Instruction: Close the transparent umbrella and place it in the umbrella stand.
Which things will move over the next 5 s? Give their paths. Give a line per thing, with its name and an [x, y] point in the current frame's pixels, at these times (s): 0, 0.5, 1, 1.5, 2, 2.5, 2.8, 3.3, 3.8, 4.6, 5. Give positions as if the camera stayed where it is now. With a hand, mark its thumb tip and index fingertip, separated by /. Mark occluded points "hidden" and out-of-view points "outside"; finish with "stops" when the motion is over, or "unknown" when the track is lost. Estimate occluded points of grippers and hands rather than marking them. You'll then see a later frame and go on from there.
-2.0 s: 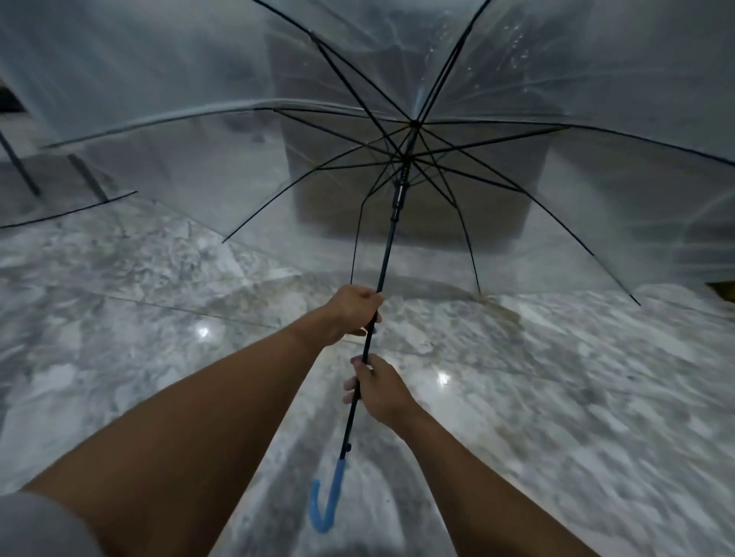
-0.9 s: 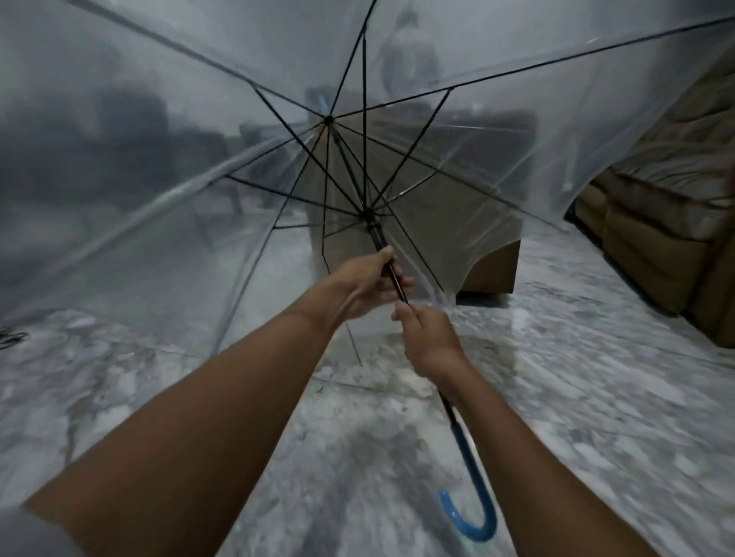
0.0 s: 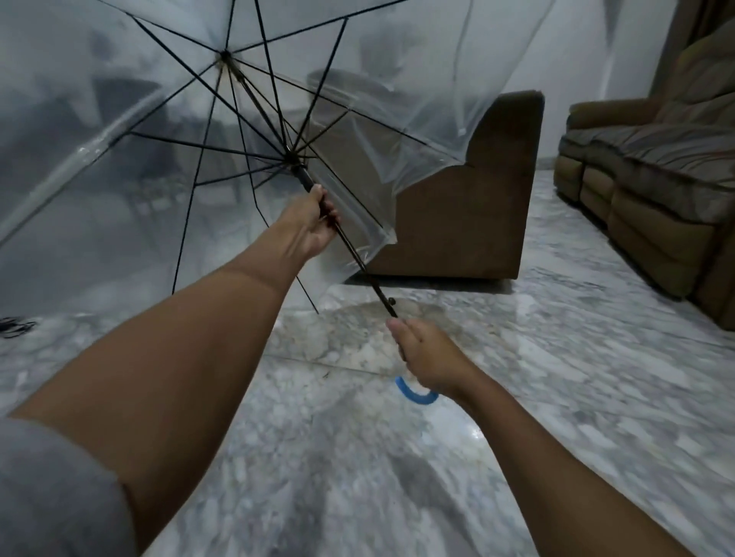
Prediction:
transparent umbrella with blue handle: [296, 167] [353, 196] [358, 188] [389, 177] [391, 168] outside outside outside outside outside outside
left hand: [319, 192]/[328, 198] [390, 250]/[401, 261] [396, 255]/[409, 264] [411, 276]/[427, 286] [364, 104]/[334, 173] outside outside unknown
right hand: [388, 316]/[392, 348] [395, 279]/[395, 305] [399, 279]/[388, 292] [417, 260]/[407, 291] [444, 236]/[445, 271] outside unknown

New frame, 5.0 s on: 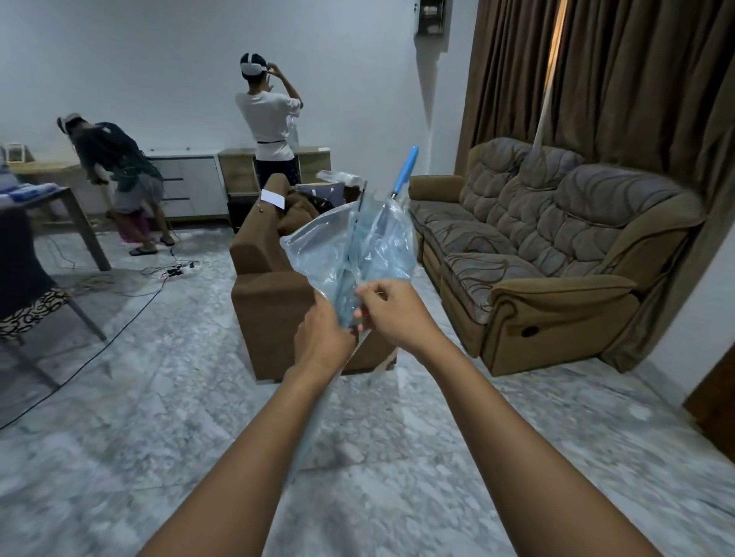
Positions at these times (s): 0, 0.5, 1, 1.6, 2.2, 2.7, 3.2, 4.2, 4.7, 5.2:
transparent umbrella with blue handle: [345, 301] [350, 338] [351, 334] [352, 344] [325, 336] [324, 352] [325, 335] [350, 338] [446, 347] [706, 423]
left hand: [357, 323]/[333, 295] [360, 296]/[339, 271] [361, 279]/[375, 285] [380, 301]/[359, 279] [335, 297]/[348, 281] [357, 303]/[323, 267] [328, 289]/[316, 262] [373, 298]/[361, 275] [469, 314]/[461, 291] outside
right hand: [359, 285]/[354, 307] [384, 286]/[383, 298] [380, 278]/[377, 283] [372, 275]/[370, 284] [348, 277]/[345, 283] [348, 275]/[348, 283] [340, 271]/[342, 280] [378, 273]/[375, 273] [484, 288]/[481, 290] outside

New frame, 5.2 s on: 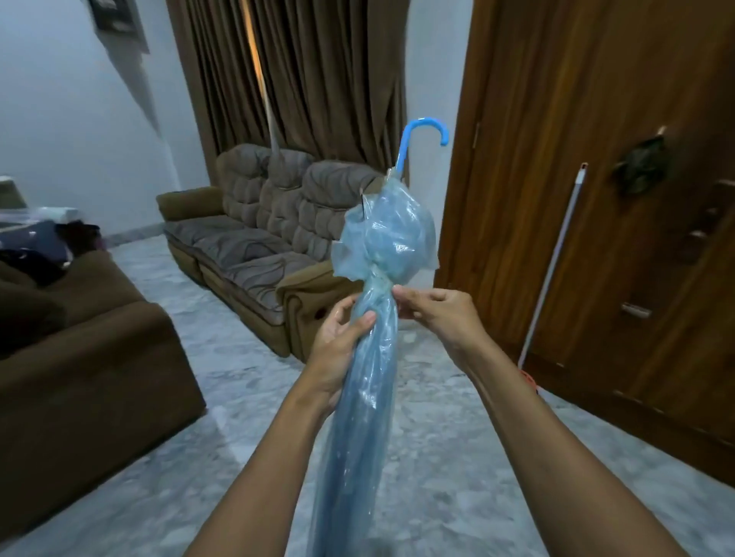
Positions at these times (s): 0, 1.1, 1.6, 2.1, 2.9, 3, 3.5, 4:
transparent umbrella with blue handle: [370, 350] [658, 340] [688, 341] [671, 340] [691, 351] [692, 352] [693, 359] [691, 362]
left hand: [379, 317]/[374, 301] [689, 300]/[668, 280] [712, 288]/[686, 275] [711, 294]/[705, 272] [723, 309]/[708, 282] [729, 310]/[706, 278] [730, 320]/[713, 286] [731, 321]/[719, 290]
right hand: [392, 288]/[392, 298] [710, 290]/[699, 289] [728, 286]/[721, 288] [726, 280]/[718, 273] outside/[714, 292] [734, 294]/[710, 293] outside/[698, 300] [726, 303]/[699, 300]

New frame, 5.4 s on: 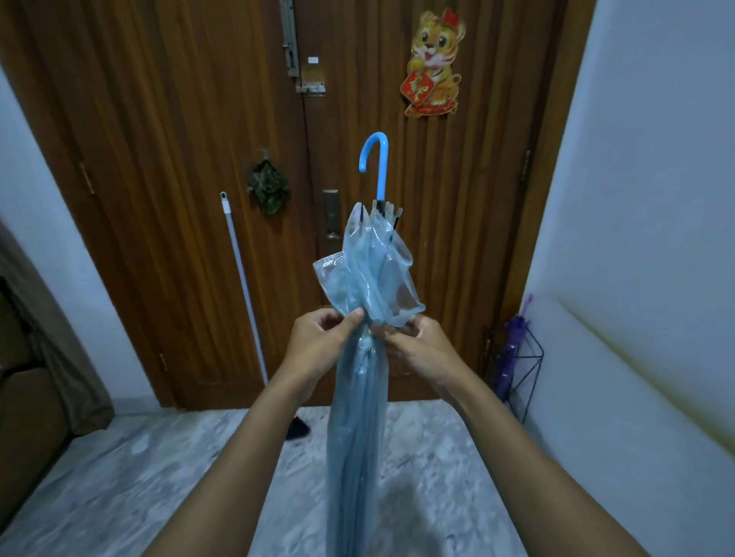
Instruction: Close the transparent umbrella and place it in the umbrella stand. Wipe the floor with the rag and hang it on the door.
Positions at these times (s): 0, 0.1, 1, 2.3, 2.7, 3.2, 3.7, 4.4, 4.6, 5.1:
transparent umbrella with blue handle: [362, 373] [382, 352] [502, 271] [511, 330] [512, 330] [509, 344] [509, 338] [518, 327] stops
left hand: [363, 309]/[364, 323] [386, 292]/[385, 306] [502, 247]/[500, 248] [508, 331]/[510, 328] [511, 327]/[508, 330] [504, 339]/[499, 340] [505, 330]/[502, 330] [443, 238]/[443, 240] [394, 212]/[395, 214] [297, 169]/[294, 169]
right hand: [371, 325]/[374, 317] [390, 305]/[394, 298] [507, 259]/[518, 252] [512, 321]/[518, 322] [517, 321]/[521, 320] [516, 339]/[517, 341] [514, 329]/[525, 327] [458, 234]/[457, 235] [414, 206]/[411, 207] [328, 174]/[325, 176]

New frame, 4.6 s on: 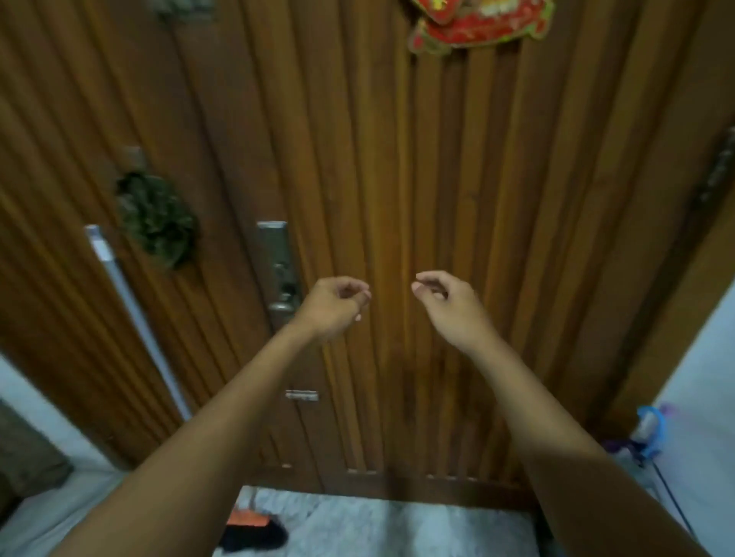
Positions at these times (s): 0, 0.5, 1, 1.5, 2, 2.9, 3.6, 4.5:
green checked rag: [156, 218] [156, 218] [146, 214] [100, 181] [211, 285] outside outside outside
left hand: [369, 290]/[373, 293] [120, 203]/[124, 200] [124, 196]/[111, 188] [71, 161]/[78, 161] [167, 248]/[181, 242] outside outside outside
right hand: [415, 281]/[412, 277] [196, 213]/[201, 213] [141, 199]/[159, 179] [99, 157]/[98, 148] [211, 238]/[205, 230] outside outside outside

